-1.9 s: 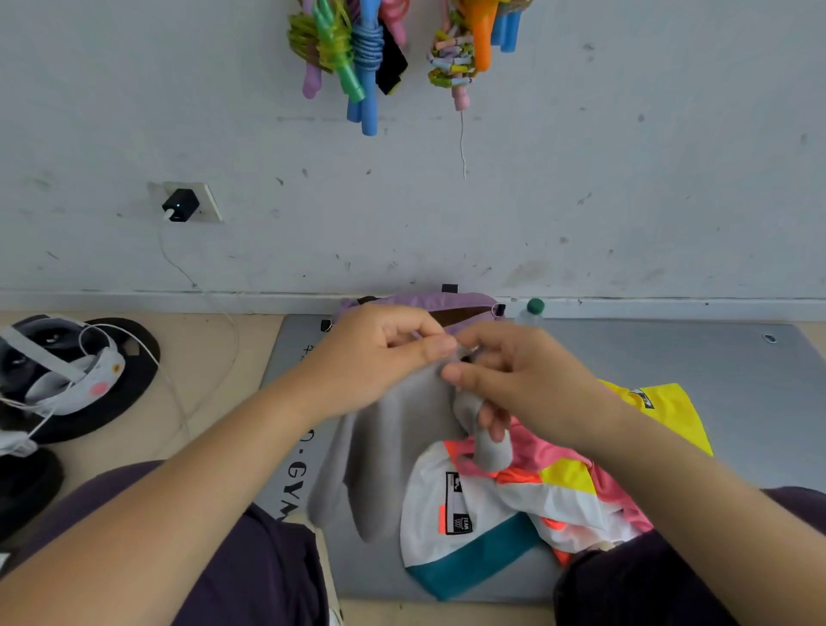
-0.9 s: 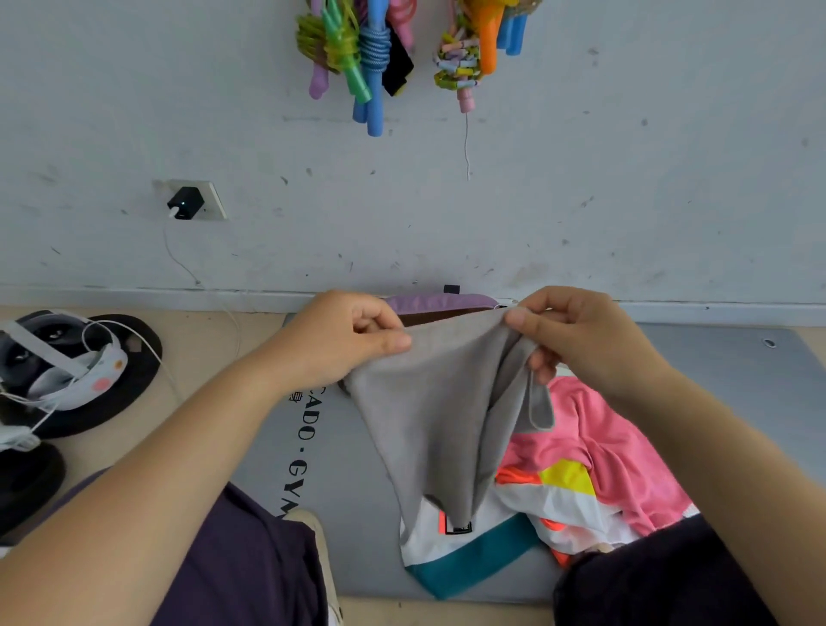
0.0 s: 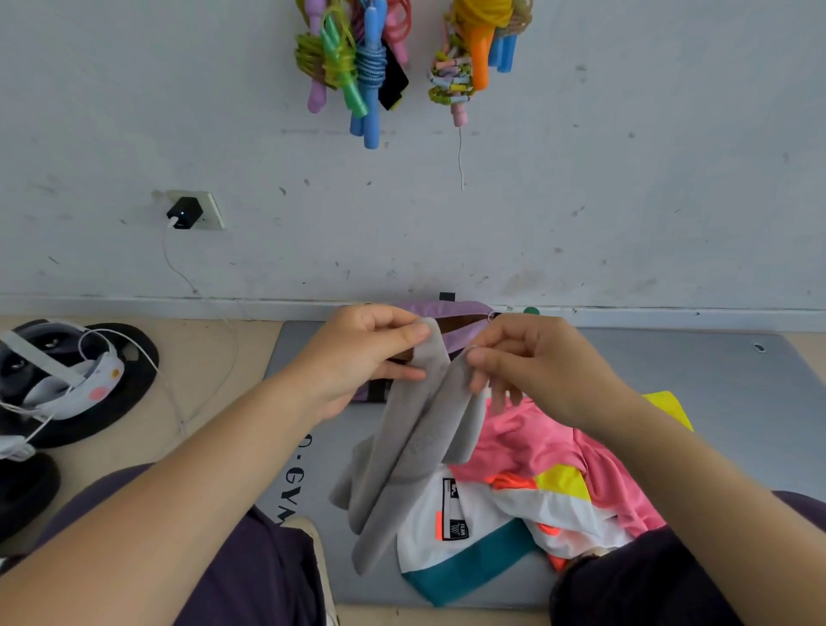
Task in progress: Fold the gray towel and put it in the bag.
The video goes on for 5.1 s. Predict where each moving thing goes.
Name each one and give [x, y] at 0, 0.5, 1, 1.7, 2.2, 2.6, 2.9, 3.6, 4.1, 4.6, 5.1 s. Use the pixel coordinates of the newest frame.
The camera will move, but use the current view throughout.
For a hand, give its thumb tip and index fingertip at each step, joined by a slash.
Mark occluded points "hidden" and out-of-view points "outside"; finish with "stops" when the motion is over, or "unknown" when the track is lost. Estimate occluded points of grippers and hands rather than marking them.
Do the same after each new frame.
gray towel: [410, 439] [474, 429] [470, 451] [439, 404] [441, 387] [446, 378] [445, 363] [482, 360] [451, 377] [454, 340] [436, 396]
left hand: [426, 329]/[431, 333] [450, 334]/[468, 342] [466, 360]/[477, 354] [387, 301]/[394, 303] [401, 301]/[405, 303] [359, 312]/[365, 310] [363, 313]/[346, 334] [363, 318]/[349, 338] [336, 270]/[326, 296] [340, 279]/[341, 297] [401, 318]/[398, 326]
right hand: [472, 356]/[472, 362] [446, 358]/[449, 358] [462, 358]/[498, 349] [474, 358]/[484, 365] [500, 358]/[504, 350] [548, 340]/[542, 336] [565, 325]/[561, 325] [591, 282]/[585, 289] [557, 307]/[566, 316] [572, 297]/[574, 306] [488, 373]/[486, 358]

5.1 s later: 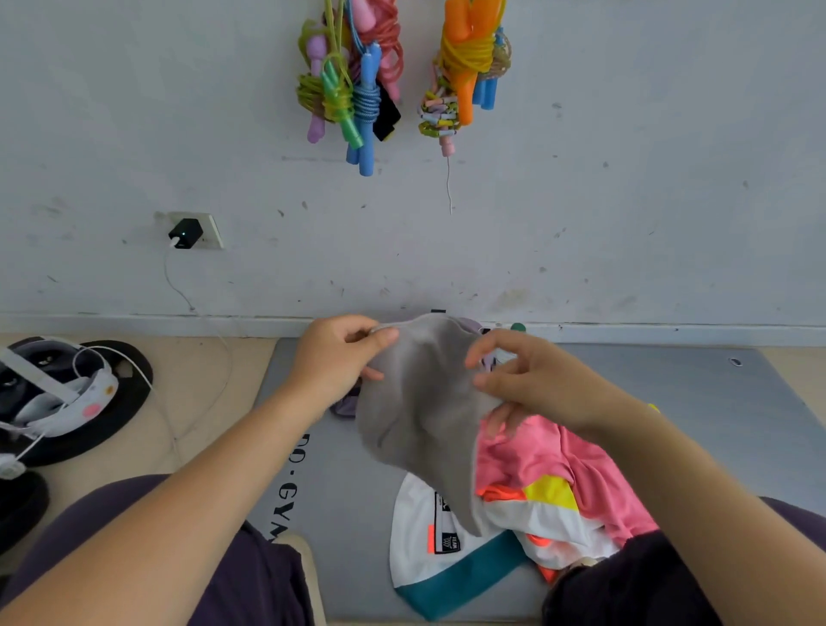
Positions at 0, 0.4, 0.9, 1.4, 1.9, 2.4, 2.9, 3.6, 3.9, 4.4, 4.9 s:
gray towel: [426, 403] [429, 449] [438, 421] [432, 394] [445, 399] [443, 395] [436, 413] [445, 394] [448, 369] [470, 376] [450, 369]
left hand: [393, 331]/[391, 338] [438, 346]/[449, 353] [456, 381]/[457, 362] [402, 338]/[401, 337] [403, 329]/[402, 331] [408, 324]/[426, 323] [390, 309]/[407, 314] [400, 339]/[407, 306] [397, 330]/[391, 335] [431, 350]/[441, 343] [411, 316]/[387, 277]
right hand: [474, 381]/[471, 367] [452, 373]/[452, 370] [453, 382]/[468, 369] [500, 377]/[512, 373] [500, 348]/[506, 351] [512, 310]/[473, 327] [480, 338]/[468, 309] [491, 348]/[484, 319] [493, 334]/[499, 344] [526, 282]/[515, 305] [493, 318]/[494, 283]

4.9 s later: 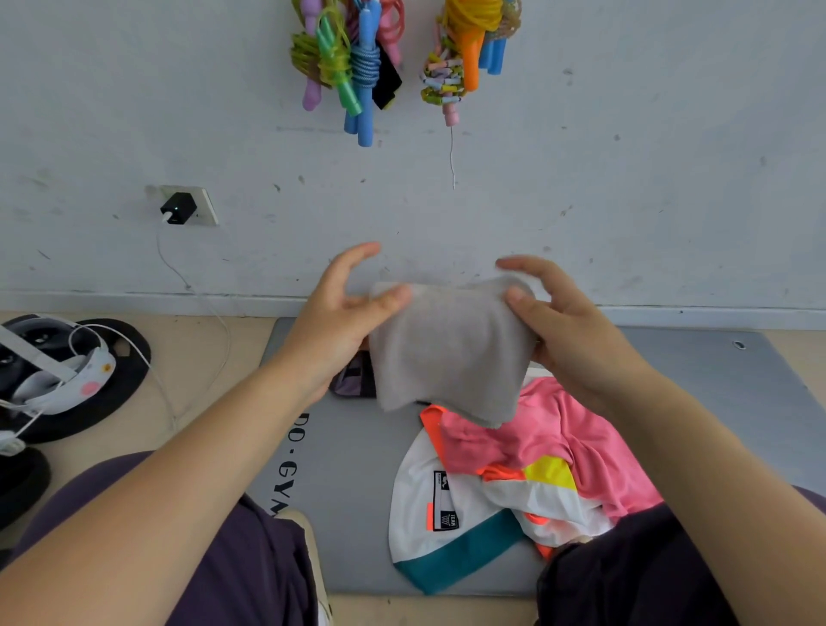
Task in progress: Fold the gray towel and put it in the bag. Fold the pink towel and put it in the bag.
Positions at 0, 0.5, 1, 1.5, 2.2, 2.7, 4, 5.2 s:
gray towel: [452, 348] [439, 337] [402, 237] [429, 312] [403, 315] [397, 338] [395, 326] hidden
pink towel: [558, 439] [558, 439] [558, 439] [558, 439] [558, 439] [558, 439] [516, 380] [540, 410]
purple duffel bag: [359, 377] [359, 377] [359, 377] [381, 322] [390, 314] [380, 300] [432, 351] [432, 351]
left hand: [412, 293]/[386, 252] [400, 290]/[395, 306] [403, 195]/[408, 193] [370, 295]/[365, 293] [373, 367]/[356, 360] [369, 344]/[363, 351] [465, 412]/[468, 406] [489, 291]/[469, 305]
right hand: [498, 296]/[499, 259] [501, 307]/[482, 318] [399, 318]/[423, 260] [424, 301]/[427, 312] [402, 318]/[408, 314] [392, 342]/[405, 345] [492, 432]/[486, 413] [505, 267]/[503, 292]

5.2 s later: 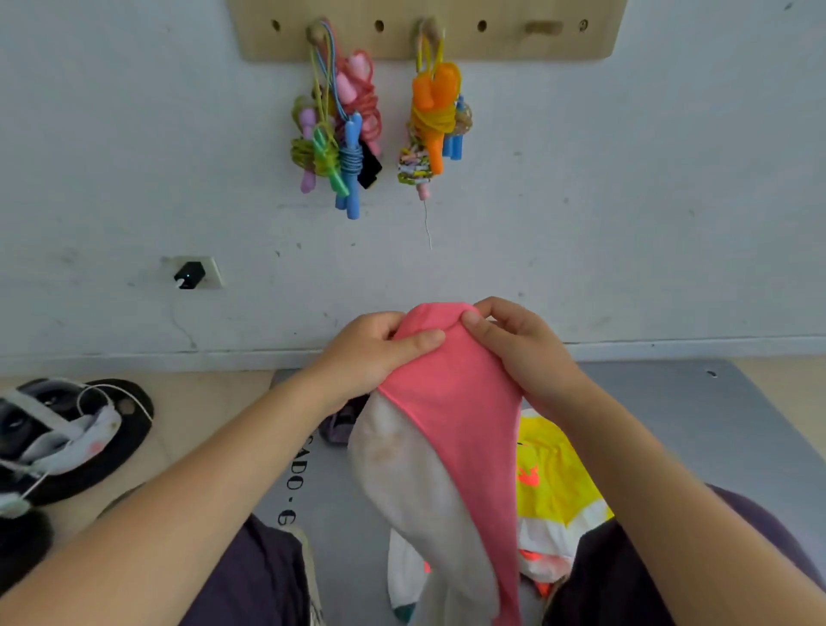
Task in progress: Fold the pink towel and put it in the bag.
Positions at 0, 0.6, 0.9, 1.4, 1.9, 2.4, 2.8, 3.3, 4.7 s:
pink towel: [462, 407] [482, 426] [463, 444] [455, 468] [439, 441] [459, 433] [461, 430] [447, 448] [436, 411]
white towel: [419, 503] [490, 491] stops
left hand: [446, 333]/[437, 345] [461, 359]/[450, 355] [475, 369]/[481, 360] [440, 359]/[441, 337] [440, 354]/[423, 359] [426, 324]/[428, 337] [469, 374]/[462, 383] [448, 348]/[439, 325] [405, 344]/[398, 337]
right hand: [461, 314]/[461, 333] [496, 352]/[503, 353] [462, 400]/[449, 377] [451, 367]/[461, 362] [455, 366]/[456, 373] [458, 357]/[461, 378] [464, 363]/[458, 372] [464, 363]/[456, 367] [467, 372]/[465, 368]

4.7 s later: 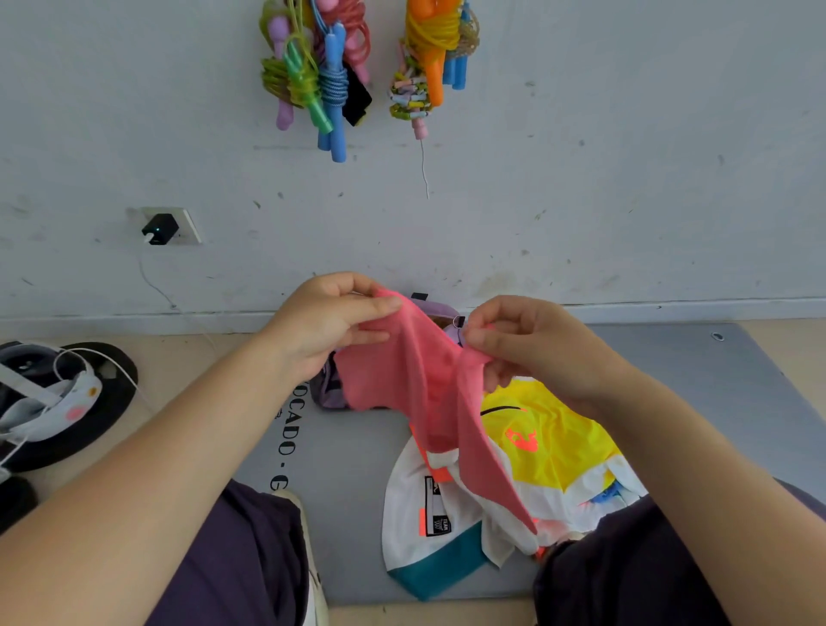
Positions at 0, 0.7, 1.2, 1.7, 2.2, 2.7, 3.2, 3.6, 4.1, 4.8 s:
pink towel: [432, 381] [412, 423] [459, 415] [430, 411] [436, 370] [423, 380] [413, 363] [440, 385] [417, 412] [429, 365]
left hand: [398, 307]/[390, 299] [423, 314]/[413, 317] [444, 315]/[456, 314] [442, 325]/[443, 313] [328, 280]/[330, 278] [342, 297]/[341, 308] [338, 312]/[336, 319] [324, 286]/[313, 311] [429, 316]/[433, 318] [397, 297]/[397, 290]
right hand: [469, 341]/[467, 336] [450, 357]/[453, 363] [451, 319]/[457, 318] [451, 350]/[445, 339] [514, 327]/[518, 327] [524, 322]/[518, 317] [521, 321]/[521, 323] [527, 302]/[540, 312] [443, 353]/[435, 346] [508, 327]/[510, 326]

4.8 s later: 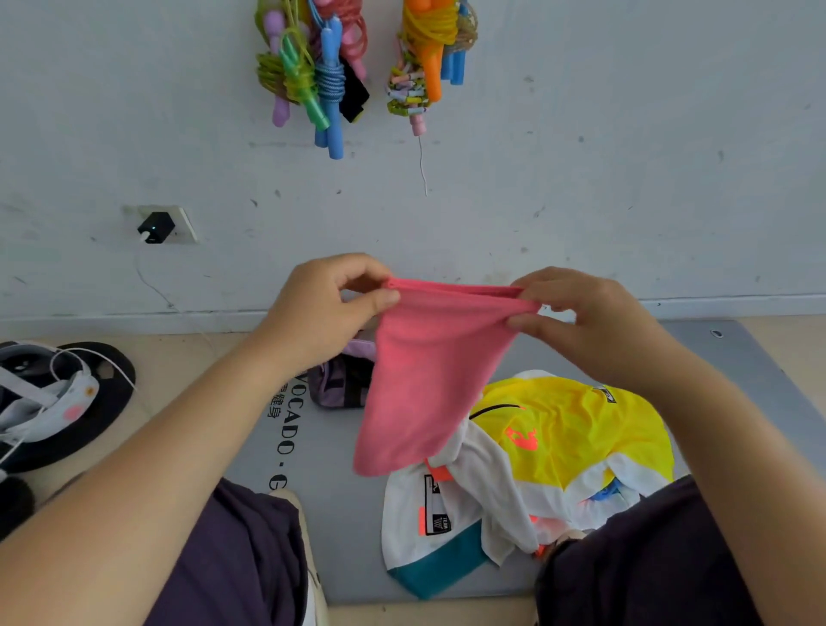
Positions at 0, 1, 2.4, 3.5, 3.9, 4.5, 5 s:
pink towel: [429, 364] [463, 331] [443, 349] [441, 329] [428, 273] [408, 339] [409, 327]
purple duffel bag: [348, 372] [348, 372] [348, 372] [348, 372] [348, 372] [348, 372] [366, 322]
left hand: [395, 295]/[395, 288] [423, 271]/[437, 300] [403, 309]/[400, 299] [418, 321]/[404, 305] [408, 223]/[417, 275] [354, 322]/[353, 324] [375, 351]/[369, 350]
right hand: [508, 325]/[510, 324] [513, 273]/[494, 297] [495, 314]/[494, 303] [484, 326]/[491, 318] [425, 283]/[446, 281] [397, 321]/[405, 331] [405, 325]/[414, 320]

